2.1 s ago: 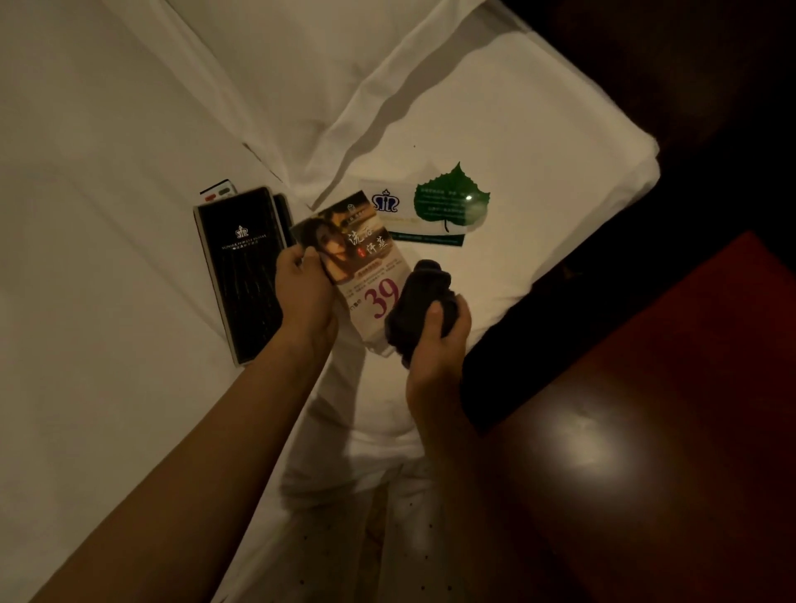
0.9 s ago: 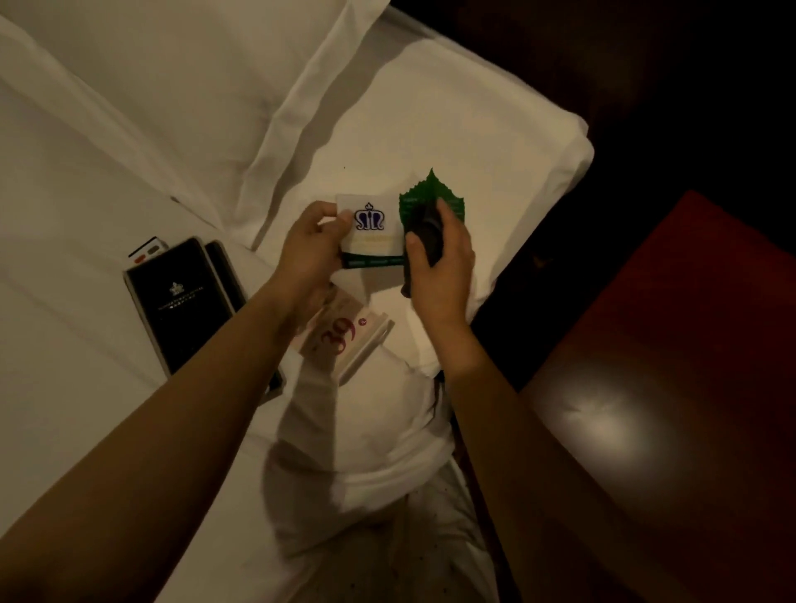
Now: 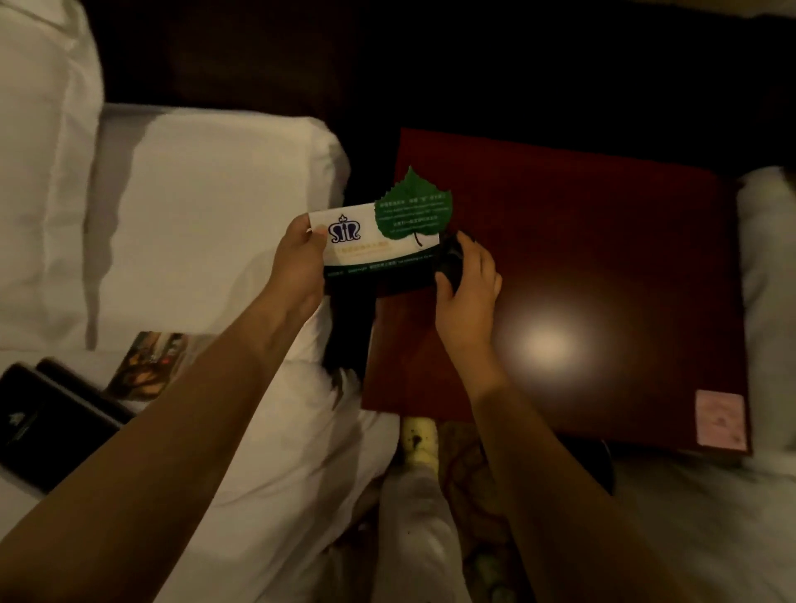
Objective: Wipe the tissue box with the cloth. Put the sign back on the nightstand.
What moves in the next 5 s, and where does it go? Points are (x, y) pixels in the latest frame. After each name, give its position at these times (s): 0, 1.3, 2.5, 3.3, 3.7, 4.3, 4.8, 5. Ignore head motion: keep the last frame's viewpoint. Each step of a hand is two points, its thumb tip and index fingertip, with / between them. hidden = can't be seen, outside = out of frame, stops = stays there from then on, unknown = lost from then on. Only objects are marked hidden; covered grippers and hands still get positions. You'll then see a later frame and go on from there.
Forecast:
white sign with green leaf: (383, 234) (461, 146) stops
acrylic advertising sign marked 39: (162, 364) (162, 364) (162, 364) (121, 376) (151, 341) (447, 223) (613, 154) (616, 129)
dark cleaning cloth: (449, 266) (485, 299) (495, 314) stops
left hand: (321, 230)/(332, 220) (415, 117)/(427, 121) (238, 326)/(222, 305) (170, 391)/(159, 375) (195, 371)/(169, 354) (450, 277)/(430, 224) (588, 198)/(581, 149) (595, 167)/(582, 120)
right hand: (445, 271)/(461, 231) (474, 309)/(486, 274) (275, 308)/(282, 291) (196, 335)/(201, 354) (232, 331)/(219, 332) (489, 245)/(486, 218) (624, 197)/(636, 166) (621, 180)/(637, 144)

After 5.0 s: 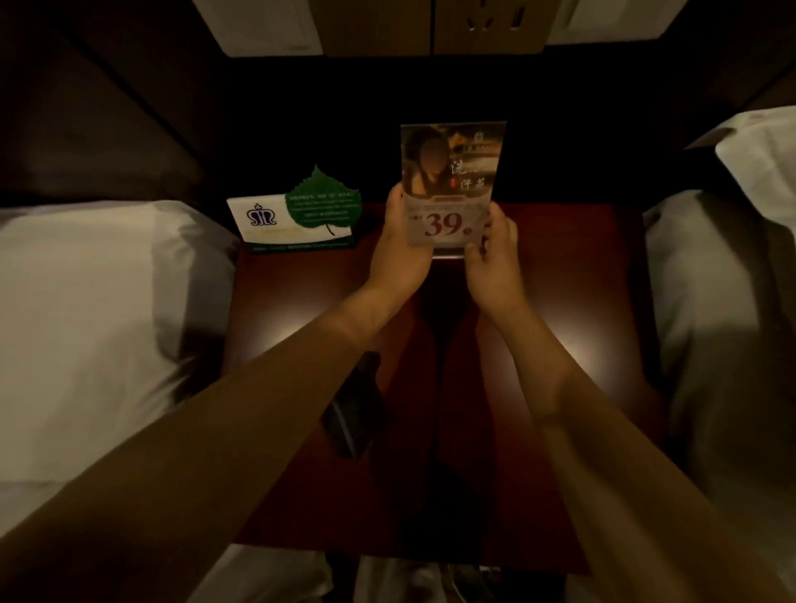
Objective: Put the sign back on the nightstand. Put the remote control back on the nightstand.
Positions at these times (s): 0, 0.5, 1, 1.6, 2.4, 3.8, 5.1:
black leather holder with remote control: outside outside outside outside outside (259, 352) (559, 278)
left hand: (431, 235)/(410, 181) (422, 256)/(391, 182) (366, 264)/(350, 206) (107, 389)/(124, 381) outside (261, 389)/(222, 354) (567, 313)/(504, 274)
right hand: (474, 243)/(491, 197) (470, 252)/(482, 197) (462, 263)/(481, 230) (203, 383)/(240, 342) outside (291, 377)/(319, 333) (582, 304)/(591, 291)

